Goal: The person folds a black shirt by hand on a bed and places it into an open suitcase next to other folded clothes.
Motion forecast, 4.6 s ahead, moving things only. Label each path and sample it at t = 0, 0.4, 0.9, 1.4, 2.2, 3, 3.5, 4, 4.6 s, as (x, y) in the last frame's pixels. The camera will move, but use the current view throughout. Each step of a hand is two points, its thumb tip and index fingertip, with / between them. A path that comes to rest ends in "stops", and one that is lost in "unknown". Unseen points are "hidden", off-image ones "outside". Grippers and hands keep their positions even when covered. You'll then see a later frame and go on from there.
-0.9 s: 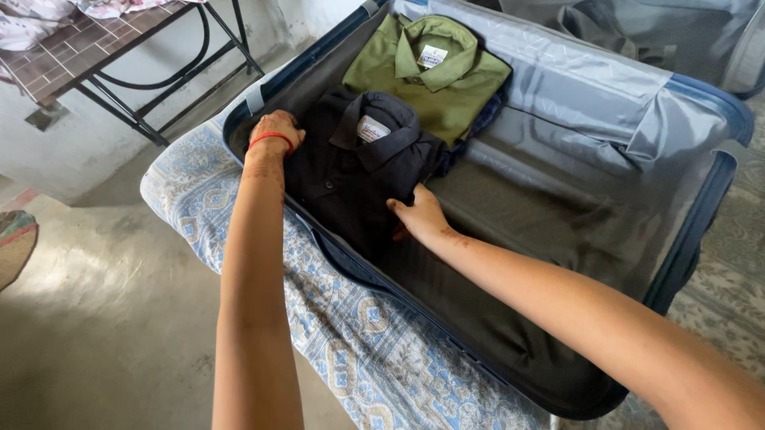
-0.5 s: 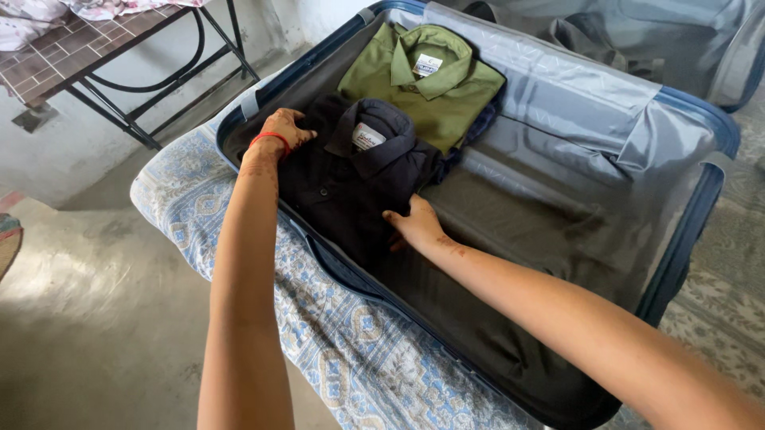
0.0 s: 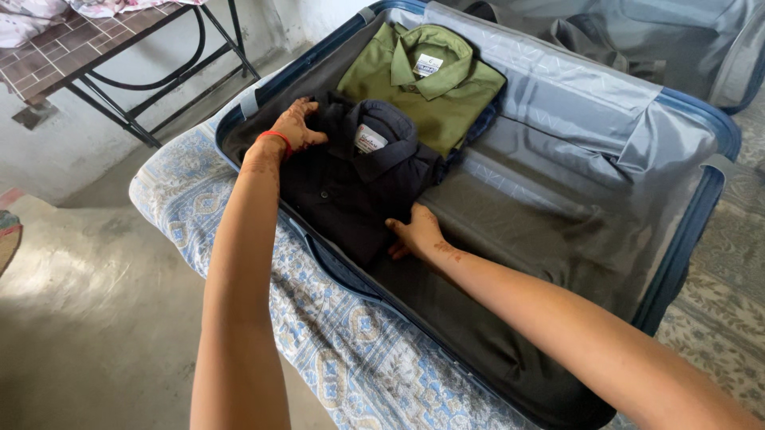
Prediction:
folded black shirt: (351, 179) (352, 177) (353, 177) (352, 172) (339, 169) (345, 163) (338, 182) stops
left hand: (323, 139)/(317, 103) (323, 121)/(316, 98) (319, 129)/(305, 105) (297, 125)/(279, 102) (315, 120)/(317, 95) (324, 165)/(277, 132) (385, 199)/(351, 181) (457, 285)/(436, 252) (639, 383)/(621, 338)
right hand: (390, 221)/(398, 207) (388, 222)/(399, 212) (387, 219)/(397, 206) (387, 209)/(393, 200) (383, 196)/(390, 158) (392, 240)/(401, 183) (472, 286)/(471, 237) (541, 360)/(547, 305) outside/(701, 390)

